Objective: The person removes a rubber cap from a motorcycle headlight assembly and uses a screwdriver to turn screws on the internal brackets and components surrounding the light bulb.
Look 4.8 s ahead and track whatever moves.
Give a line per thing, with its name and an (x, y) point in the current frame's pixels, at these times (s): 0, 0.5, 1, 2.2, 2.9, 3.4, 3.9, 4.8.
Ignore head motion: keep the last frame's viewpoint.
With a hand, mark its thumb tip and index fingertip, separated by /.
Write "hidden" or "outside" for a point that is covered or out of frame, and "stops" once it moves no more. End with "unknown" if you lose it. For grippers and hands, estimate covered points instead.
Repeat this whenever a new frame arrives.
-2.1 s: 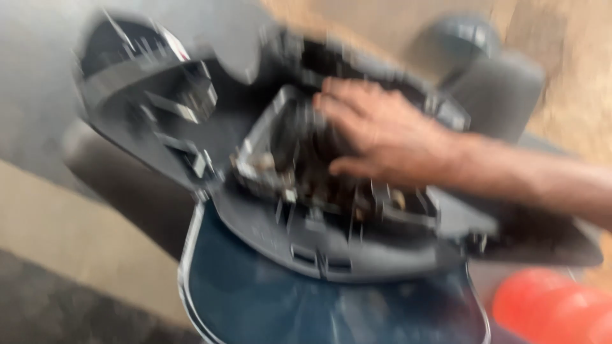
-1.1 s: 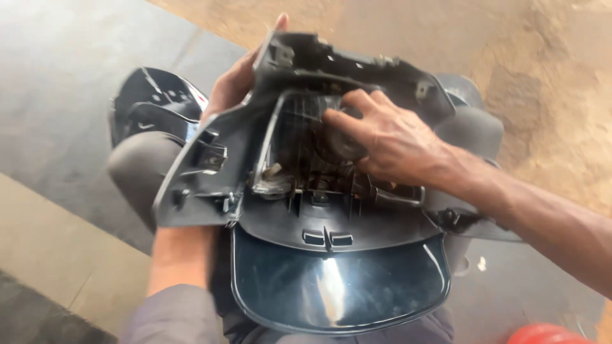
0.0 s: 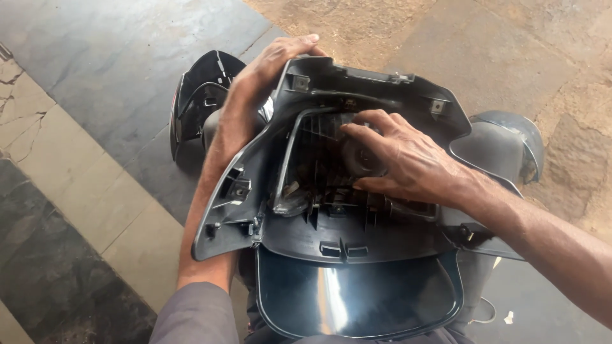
round black rubber cap: (364, 155) (367, 154) (381, 95) (364, 148) (358, 146) (365, 149) (366, 147) (363, 151)
left hand: (302, 133)/(299, 54) (310, 43)/(326, 62) (322, 116)/(312, 51) (313, 40)/(326, 60) (312, 35)/(323, 57) (302, 44)/(318, 62) (314, 33)/(328, 57) (316, 40)/(328, 64)
right hand: (359, 188)/(341, 122) (367, 184)/(353, 128) (373, 135)/(378, 65) (353, 182)/(351, 122) (345, 178)/(347, 114) (376, 165)/(371, 109) (365, 181)/(367, 110) (355, 185)/(364, 114)

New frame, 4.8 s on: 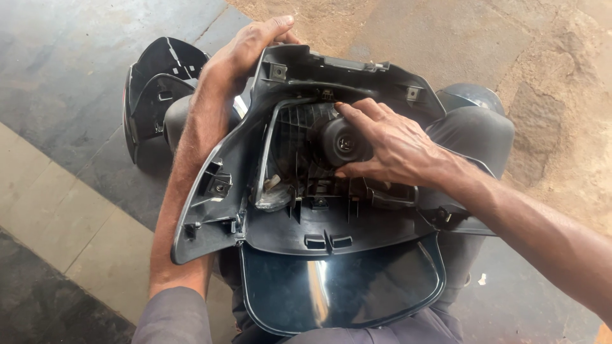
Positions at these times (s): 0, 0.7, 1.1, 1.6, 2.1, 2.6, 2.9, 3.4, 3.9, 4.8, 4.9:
round black rubber cap: (344, 142) (346, 140) (350, 143) (360, 133) (409, 59) (386, 89) (385, 91) (356, 134) (352, 140) (340, 140) (337, 141)
right hand: (339, 178)/(343, 101) (343, 179)/(342, 105) (348, 186)/(341, 96) (361, 166)/(349, 105) (449, 37)/(385, 61) (418, 53)/(356, 81) (419, 52)/(354, 83) (362, 169)/(337, 97) (361, 174)/(333, 117) (342, 174)/(320, 109) (339, 176)/(320, 115)

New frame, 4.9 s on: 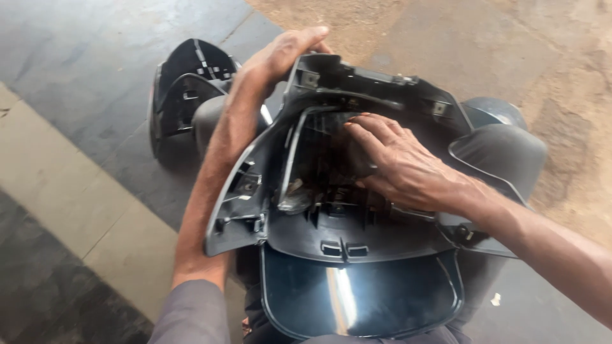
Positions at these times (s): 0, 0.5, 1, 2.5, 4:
black motorcycle headlight assembly with visor: (341, 197) (352, 204) (360, 202) (343, 189) (349, 201)
round black rubber cap: (365, 151) (380, 160) hidden (376, 149) (378, 155)
left hand: (323, 27)/(331, 52) (329, 44)/(334, 57) (346, 77)/(352, 45) (325, 106)/(321, 39) (334, 32)/(338, 57)
right hand: (364, 185)/(352, 124) (357, 99)/(361, 71) (321, 144)/(334, 94) (384, 125)/(393, 103) (357, 183)/(391, 120)

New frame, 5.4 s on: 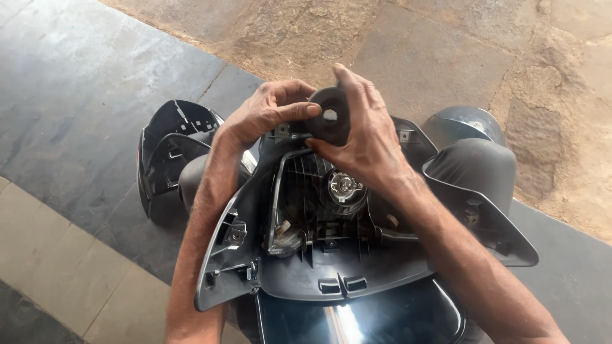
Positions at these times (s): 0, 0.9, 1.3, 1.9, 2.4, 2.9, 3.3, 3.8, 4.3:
round black rubber cap: (330, 116) (372, 152) (354, 178) (351, 182) (351, 182) (338, 182) (331, 178) (345, 181) (343, 179)
left hand: (313, 114)/(316, 103) (311, 102)/(317, 102) (312, 100)/(317, 102) (310, 99)/(316, 102) (311, 100)/(318, 103) (314, 94)/(320, 98) (317, 96)/(320, 100) (312, 95)/(317, 101) (317, 98)/(318, 103)
right hand: (314, 148)/(344, 65) (389, 153)/(373, 142) (364, 170)/(365, 157) (362, 176)/(365, 172) (358, 176)/(368, 156) (319, 184)/(322, 148) (318, 184)/(326, 155) (354, 188)/(373, 142) (342, 201)/(355, 157)

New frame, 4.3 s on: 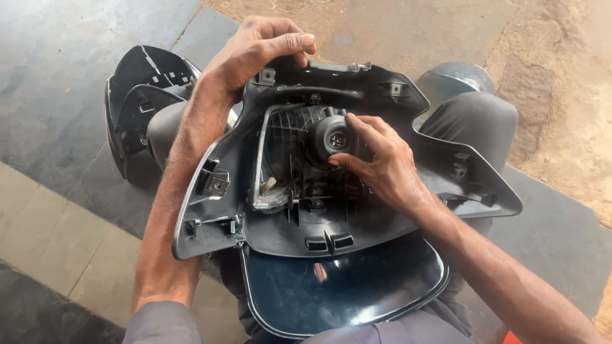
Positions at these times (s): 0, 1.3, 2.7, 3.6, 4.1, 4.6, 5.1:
round black rubber cap: (336, 139) (327, 143) (336, 138) (338, 142) (338, 142) (339, 145) outside
left hand: (307, 42)/(308, 51) (304, 46)/(305, 55) (301, 46)/(301, 58) (306, 48)/(306, 59) (305, 48)/(305, 61) (306, 50)/(306, 62) (301, 55)/(301, 65)
right hand: (334, 161)/(349, 113) (320, 165)/(309, 121) (334, 155)/(341, 86) (332, 169)/(351, 108) (332, 164)/(344, 115) (329, 172)/(342, 105) (188, 46)/outside

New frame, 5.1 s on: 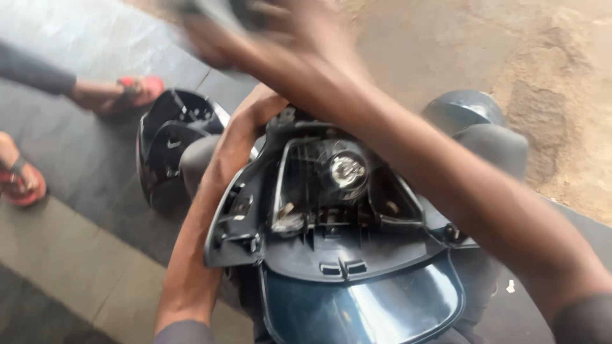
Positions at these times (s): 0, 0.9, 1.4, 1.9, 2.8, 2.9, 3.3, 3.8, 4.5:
black motorcycle headlight assembly with visor: (335, 218) (354, 221) (354, 221) (346, 212) (344, 211) (343, 211) (341, 212) (339, 210) (336, 209)
left hand: (315, 83)/(315, 92) (344, 85)/(342, 96) (340, 86)/(338, 97) (328, 80)/(328, 89) (327, 78)/(328, 87) stops
right hand: (219, 84)/outside (25, 51)/(42, 8) outside (405, 105)/(401, 94) (372, 146)/(366, 144) (371, 146)/(364, 145) (371, 147)/(366, 145) (365, 152)/(363, 142) (363, 149)/(365, 145)

